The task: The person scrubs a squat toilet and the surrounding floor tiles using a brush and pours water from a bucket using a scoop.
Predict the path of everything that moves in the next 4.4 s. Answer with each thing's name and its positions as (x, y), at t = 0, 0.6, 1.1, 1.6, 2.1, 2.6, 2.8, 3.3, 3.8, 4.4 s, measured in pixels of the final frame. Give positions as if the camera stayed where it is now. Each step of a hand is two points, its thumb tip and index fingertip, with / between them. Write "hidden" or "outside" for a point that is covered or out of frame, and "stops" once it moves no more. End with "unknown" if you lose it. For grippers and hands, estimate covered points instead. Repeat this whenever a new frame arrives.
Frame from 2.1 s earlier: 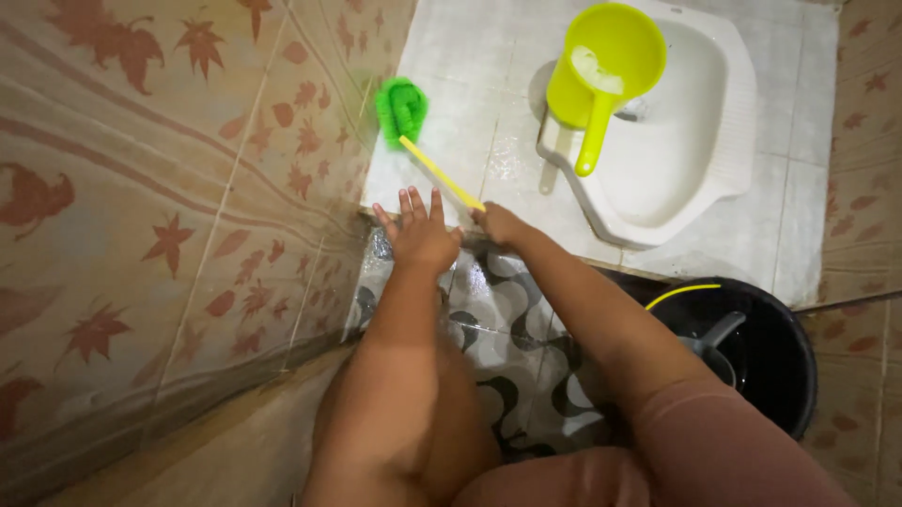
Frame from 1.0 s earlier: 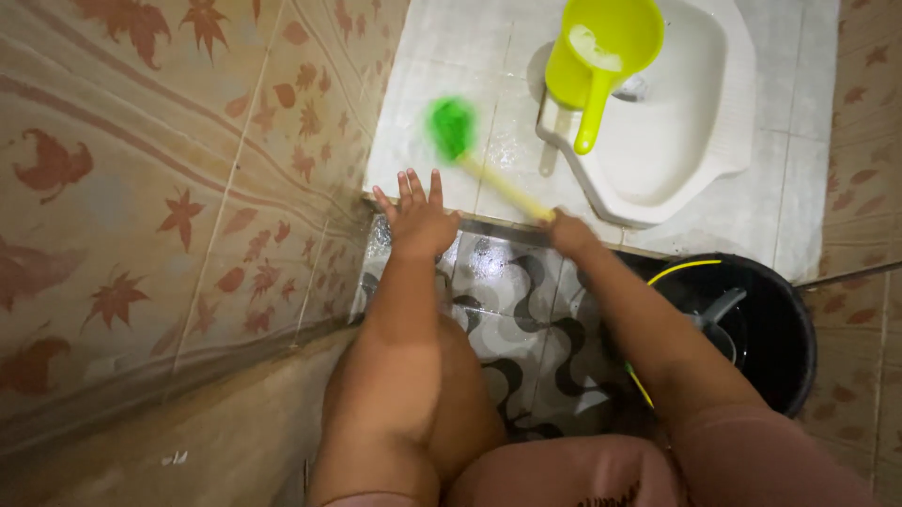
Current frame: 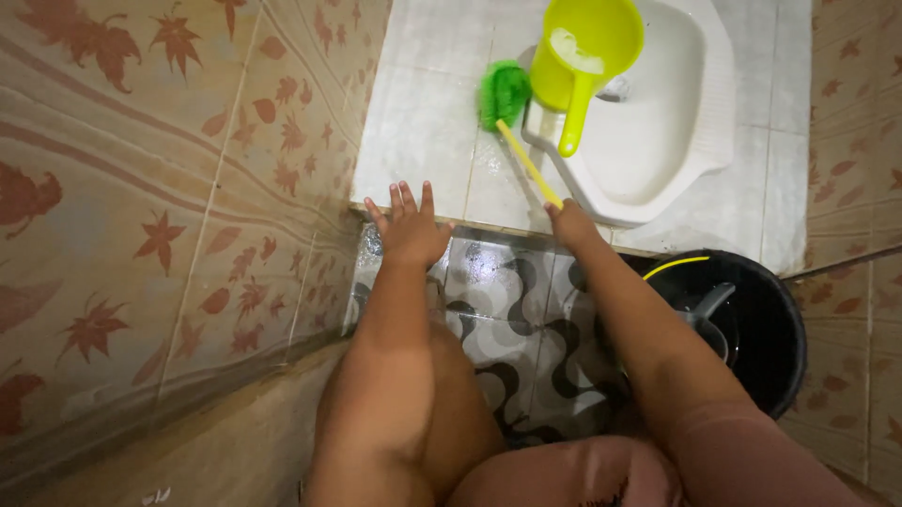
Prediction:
green brush with yellow handle: (517, 146) (444, 162) (408, 157) (439, 216) (461, 240) (521, 234) (508, 245) (526, 269) (577, 278) (587, 269)
left hand: (451, 224)/(423, 182) (452, 225)/(423, 181) (449, 227)/(422, 179) (448, 228)/(423, 181) (464, 241)/(439, 189) (468, 254)/(444, 200) (470, 256)/(446, 203) (473, 261)/(453, 205) (474, 260)/(459, 204) (479, 256)/(465, 202)
right hand: (536, 208)/(553, 213) (492, 212)/(501, 206) (467, 191)/(478, 191) (496, 238)/(508, 231) (510, 272)/(521, 265) (561, 285)/(577, 289) (553, 295)/(567, 295) (583, 310)/(602, 308) (637, 317)/(627, 294) (650, 292)/(626, 273)

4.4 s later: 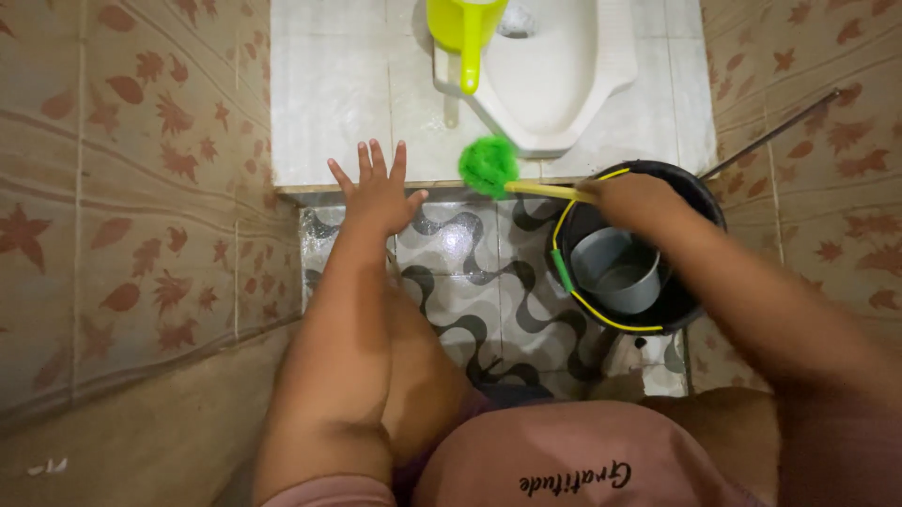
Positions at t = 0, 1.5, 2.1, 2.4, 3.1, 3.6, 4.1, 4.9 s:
green brush with yellow handle: (533, 189) (474, 146) (459, 161) (456, 111) (378, 161) (360, 154) (348, 113) (386, 80)
left hand: (424, 196)/(398, 144) (426, 200)/(401, 152) (413, 196)/(382, 148) (406, 198)/(368, 149) (397, 191)/(342, 146) (391, 190)/(340, 147) stops
right hand: (594, 197)/(571, 185) (533, 171)/(517, 156) (521, 181)/(500, 162) (510, 148)/(491, 131) (457, 165)/(428, 151) (432, 156)/(406, 142) (419, 124)/(391, 110) (431, 121)/(416, 93)

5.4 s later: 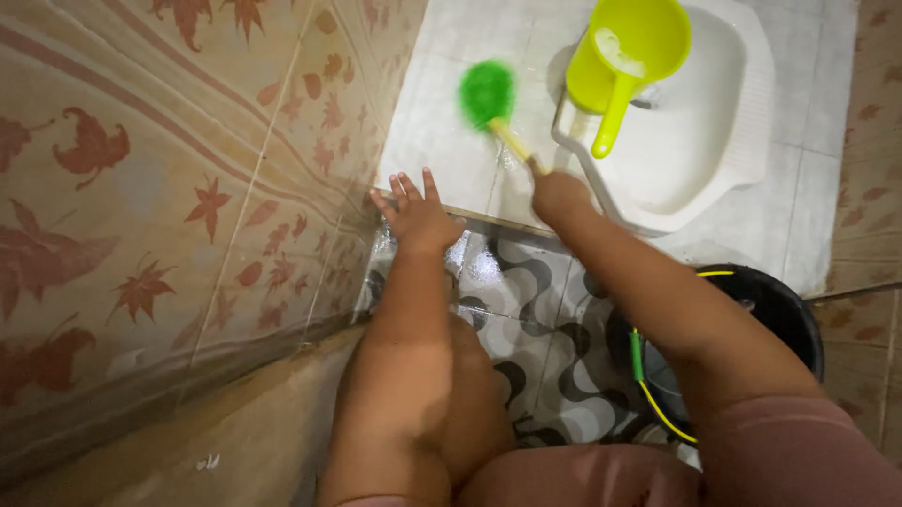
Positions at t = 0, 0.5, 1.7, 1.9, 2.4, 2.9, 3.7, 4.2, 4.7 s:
green brush with yellow handle: (509, 138) (515, 166) (567, 413) (605, 468) (752, 427) (854, 429) stops
grey water scoop: (665, 365) (665, 365) (665, 365) (665, 365) (665, 365) (665, 365) (718, 344) (682, 340) (857, 379)
left hand: (462, 222)/(423, 168) (468, 237)/(433, 169) (519, 318)/(522, 242) (544, 353)/(561, 283) (543, 367)/(571, 311) (617, 386)/(639, 345) (631, 393)/(648, 336) (632, 385)/(654, 325) (681, 302)/(685, 290)
right hand: (546, 190)/(530, 155) (562, 228)/(542, 190) (615, 461)/(605, 428) outside/(634, 476) (776, 465)/(770, 455) (722, 371)/(716, 347) (712, 356)/(716, 356) (663, 367)/(665, 382) (803, 410)/(794, 403)

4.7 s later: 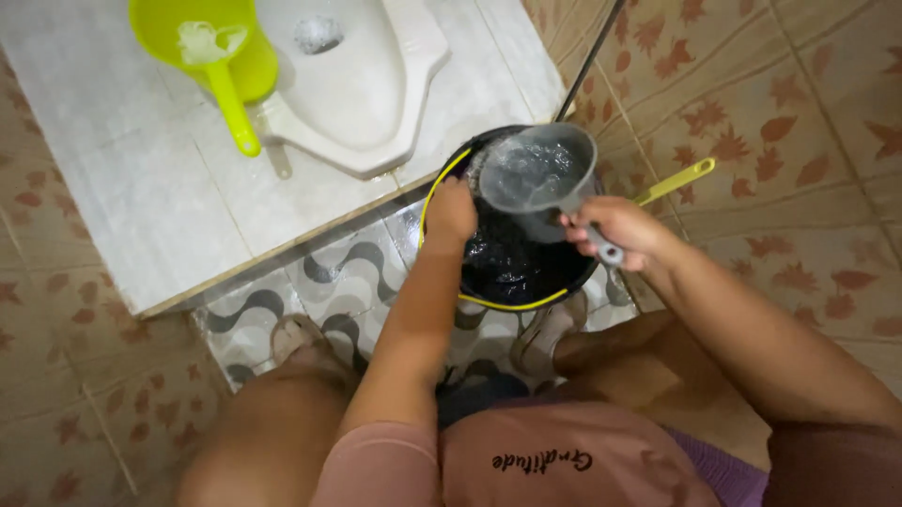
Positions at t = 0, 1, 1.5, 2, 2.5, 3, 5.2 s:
grey water scoop: (538, 177) (547, 68) (531, 62) (563, 9) (516, 21) (527, 213) outside
left hand: (467, 199)/(466, 186) (452, 202)/(450, 160) (457, 200)/(453, 157) (452, 193)/(456, 151) (457, 204)/(454, 161) (425, 228)/(395, 192) (372, 122)/(354, 101)
right hand: (579, 217)/(573, 216) (525, 95)/(522, 96) (563, 97)/(554, 77) (489, 50)/(502, 42) (490, 145)/(505, 97) (532, 271)/(532, 258) outside

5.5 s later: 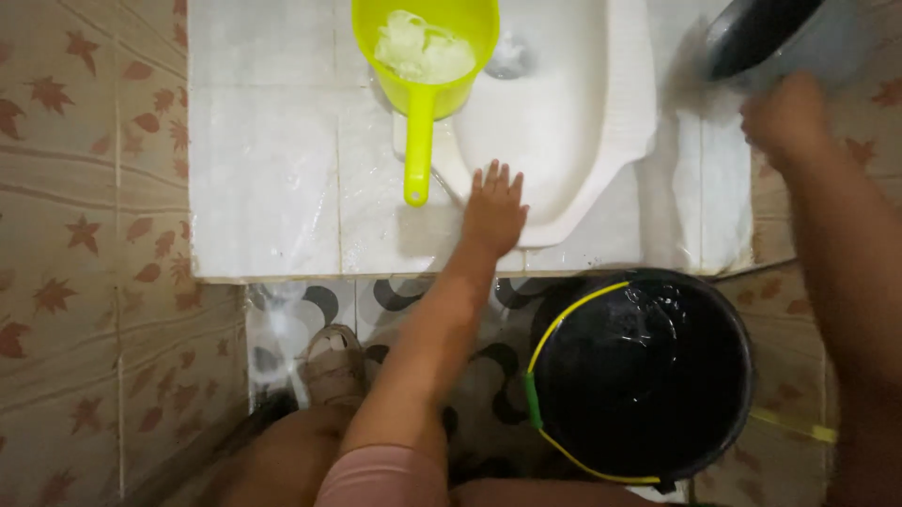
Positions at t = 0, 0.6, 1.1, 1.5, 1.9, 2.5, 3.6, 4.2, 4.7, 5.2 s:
grey water scoop: (782, 38) (700, 226) (647, 349) (574, 334) (632, 351) outside outside outside (554, 146) (551, 169)
left hand: (527, 207)/(519, 172) (533, 234)/(520, 197) (548, 309)/(526, 265) (522, 348)/(495, 301) (518, 312)/(489, 271) (420, 182)/(414, 173) (359, 110)/(325, 60) (355, 107)/(323, 55) (383, 208)/(363, 163) (389, 226)/(375, 185)

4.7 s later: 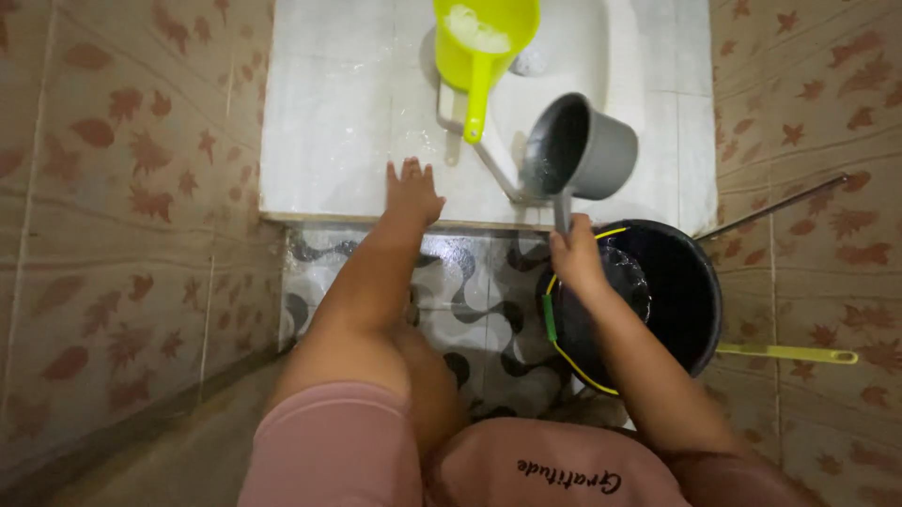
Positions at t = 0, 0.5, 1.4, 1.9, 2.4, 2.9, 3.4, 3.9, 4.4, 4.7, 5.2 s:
grey water scoop: (579, 149) (578, 164) (637, 277) (610, 320) (649, 273) stops
yellow toilet brush with metal handle: (769, 208) (769, 208) (769, 208) (769, 208) (769, 208) (761, 228) (799, 179) (740, 14) outside outside outside
left hand: (442, 197)/(427, 162) (444, 214)/(433, 182) (483, 254)/(477, 225) (614, 349)/(624, 315) (693, 286)/(706, 252) (726, 152)/(740, 141) (716, 82)/(723, 53) outside outside outside outside
right hand: (559, 229)/(570, 219) (558, 255)/(570, 244) (606, 367)/(624, 358) (615, 380)/(637, 356) (731, 261)/(741, 249) (714, 244)/(718, 245) (762, 194)/(764, 191) (704, 36)/(700, 37) outside outside outside

